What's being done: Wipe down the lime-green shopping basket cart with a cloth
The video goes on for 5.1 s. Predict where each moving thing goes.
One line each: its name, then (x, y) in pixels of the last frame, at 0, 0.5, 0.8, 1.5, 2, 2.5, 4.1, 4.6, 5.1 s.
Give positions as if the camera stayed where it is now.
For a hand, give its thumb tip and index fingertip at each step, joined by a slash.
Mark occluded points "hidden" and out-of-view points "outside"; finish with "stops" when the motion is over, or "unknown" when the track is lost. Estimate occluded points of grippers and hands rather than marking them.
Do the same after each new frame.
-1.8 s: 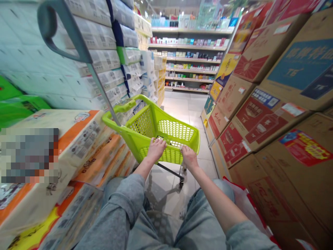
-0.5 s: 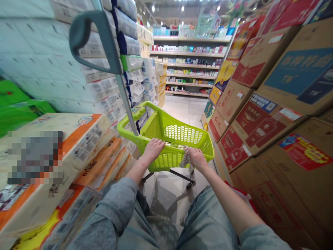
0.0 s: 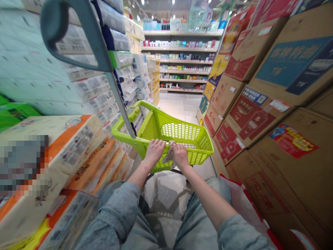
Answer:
patterned wiping cloth: (170, 153) (200, 155) (200, 154) (176, 151) (198, 151) (165, 148) (187, 154) (177, 155) (180, 156)
left hand: (163, 147)/(164, 147) (164, 147)/(166, 145) (158, 145)/(158, 143) (157, 144)/(156, 144) (158, 143)/(157, 144) (158, 144)/(159, 140) (152, 143)/(154, 142) (153, 144)/(156, 144) (154, 146)/(156, 145)
right hand: (174, 149)/(172, 145) (203, 153)/(202, 149) (204, 151)/(202, 148) (178, 151)/(177, 146) (200, 150)/(197, 149) (168, 149)/(165, 145) (189, 151)/(189, 150) (180, 150)/(181, 149) unknown

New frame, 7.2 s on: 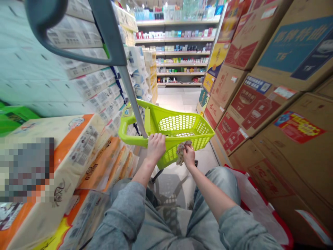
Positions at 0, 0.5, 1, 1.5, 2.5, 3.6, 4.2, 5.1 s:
patterned wiping cloth: (182, 151) (181, 150) (176, 155) (174, 157) (169, 154) (164, 140) (179, 145) (180, 145)
left hand: (164, 140)/(165, 141) (163, 141)/(164, 141) (164, 142)/(164, 142) (161, 145)/(164, 137) (145, 138)/(142, 138) (152, 136)/(150, 136) (149, 136)/(147, 138) (142, 137)/(139, 139)
right hand: (184, 148)/(182, 146) (181, 149)/(179, 147) (176, 153)/(175, 150) (174, 152)/(172, 151) (171, 150)/(171, 150) (166, 138)/(163, 134) (179, 136)/(177, 136) (180, 140)/(179, 137)

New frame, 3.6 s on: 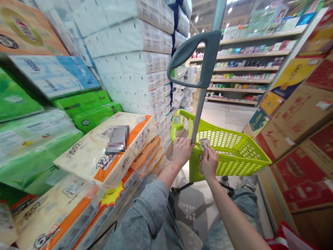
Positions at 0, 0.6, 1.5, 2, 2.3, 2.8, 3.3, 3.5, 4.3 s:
lime-green shopping cart: (217, 149) (216, 147) (211, 146) (212, 146) (211, 147) (213, 146) (212, 145) stops
patterned wiping cloth: (203, 153) (217, 163) (219, 165) (190, 148) (199, 156) (206, 160) (215, 167) (220, 164) (198, 161)
left hand: (193, 145)/(191, 144) (191, 144)/(188, 145) (185, 143)/(181, 144) (184, 142)/(181, 144) (184, 142)/(180, 144) (186, 142)/(182, 144) (186, 143)/(182, 144) (186, 142)/(182, 144) (189, 142)/(185, 144)
right hand: (206, 151)/(203, 147) (220, 155)/(217, 153) (220, 159)/(218, 155) (193, 147)/(190, 145) (202, 156)/(199, 149) (207, 160)/(205, 156) (215, 164)/(212, 159) (222, 164)/(220, 163) (201, 163)/(198, 160)

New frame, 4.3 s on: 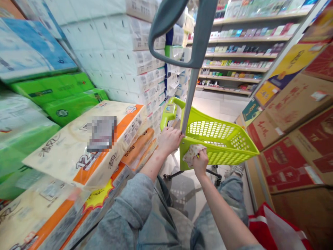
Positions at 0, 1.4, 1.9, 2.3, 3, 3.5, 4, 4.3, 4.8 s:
lime-green shopping cart: (207, 136) (210, 138) (210, 138) (209, 138) (211, 136) (211, 133) (213, 133) (214, 131) (215, 130)
patterned wiping cloth: (193, 153) (194, 143) (208, 145) (191, 142) (199, 154) (198, 164) (190, 161) (192, 167) (201, 153)
left hand: (184, 135)/(179, 137) (186, 137)/(183, 137) (181, 129)/(177, 134) (180, 129)/(177, 134) (185, 130)/(181, 135) (190, 131)/(185, 136) (197, 133)/(192, 138) (200, 134)/(195, 139) (202, 134)/(197, 139)
right hand: (196, 156)/(193, 153) (198, 145)/(193, 140) (206, 147)/(205, 141) (193, 145)/(189, 139) (203, 154)/(203, 150) (201, 164)/(201, 163) (195, 162)/(195, 159) (197, 167)/(197, 166) (207, 155)/(209, 148)

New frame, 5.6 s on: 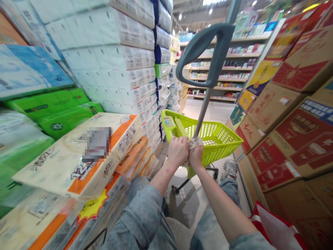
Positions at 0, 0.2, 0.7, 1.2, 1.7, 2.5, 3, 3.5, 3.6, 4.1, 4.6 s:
lime-green shopping cart: (201, 140) (199, 140) (194, 139) (190, 137) (186, 135) (182, 138) (182, 137) (184, 137) (183, 136) (184, 136) (186, 136)
patterned wiping cloth: (194, 147) (194, 147) (190, 150) (192, 133) (201, 126) (206, 136) (208, 146) (222, 160) (208, 158) (199, 155) (206, 147)
left hand: (188, 143)/(188, 142) (188, 144)/(188, 140) (180, 138)/(178, 145) (180, 141)/(179, 147) (187, 144)/(184, 149) (186, 144)/(186, 142) (183, 142)/(184, 141) (188, 143)/(189, 141) (189, 143)/(190, 141) (192, 143)/(191, 137) (179, 134)/(178, 130)
right hand: (190, 144)/(189, 144) (194, 142)/(192, 141) (192, 144)/(189, 142) (197, 124)/(194, 122) (206, 119)/(202, 116) (217, 122)/(210, 129) (212, 150)/(208, 154) (219, 162)/(213, 158) (209, 157)/(204, 151) (197, 145)/(197, 149) (204, 144)/(204, 148)

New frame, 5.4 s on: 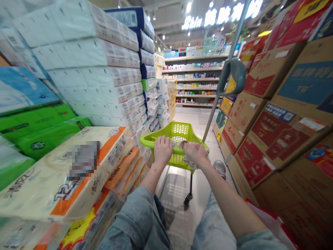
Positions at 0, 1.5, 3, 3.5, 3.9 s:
lime-green shopping cart: (176, 145) (190, 148) (187, 151) (190, 152) (191, 148)
patterned wiping cloth: (190, 157) (210, 157) (211, 153) (200, 158) (208, 151)
left hand: (172, 142)/(169, 138) (188, 149)/(184, 149) (177, 145)/(171, 149) (182, 147)/(177, 153) (178, 144)/(174, 148)
right hand: (185, 144)/(186, 149) (205, 143)/(206, 149) (189, 146)/(188, 143) (186, 141)/(188, 146) (191, 145)/(190, 143)

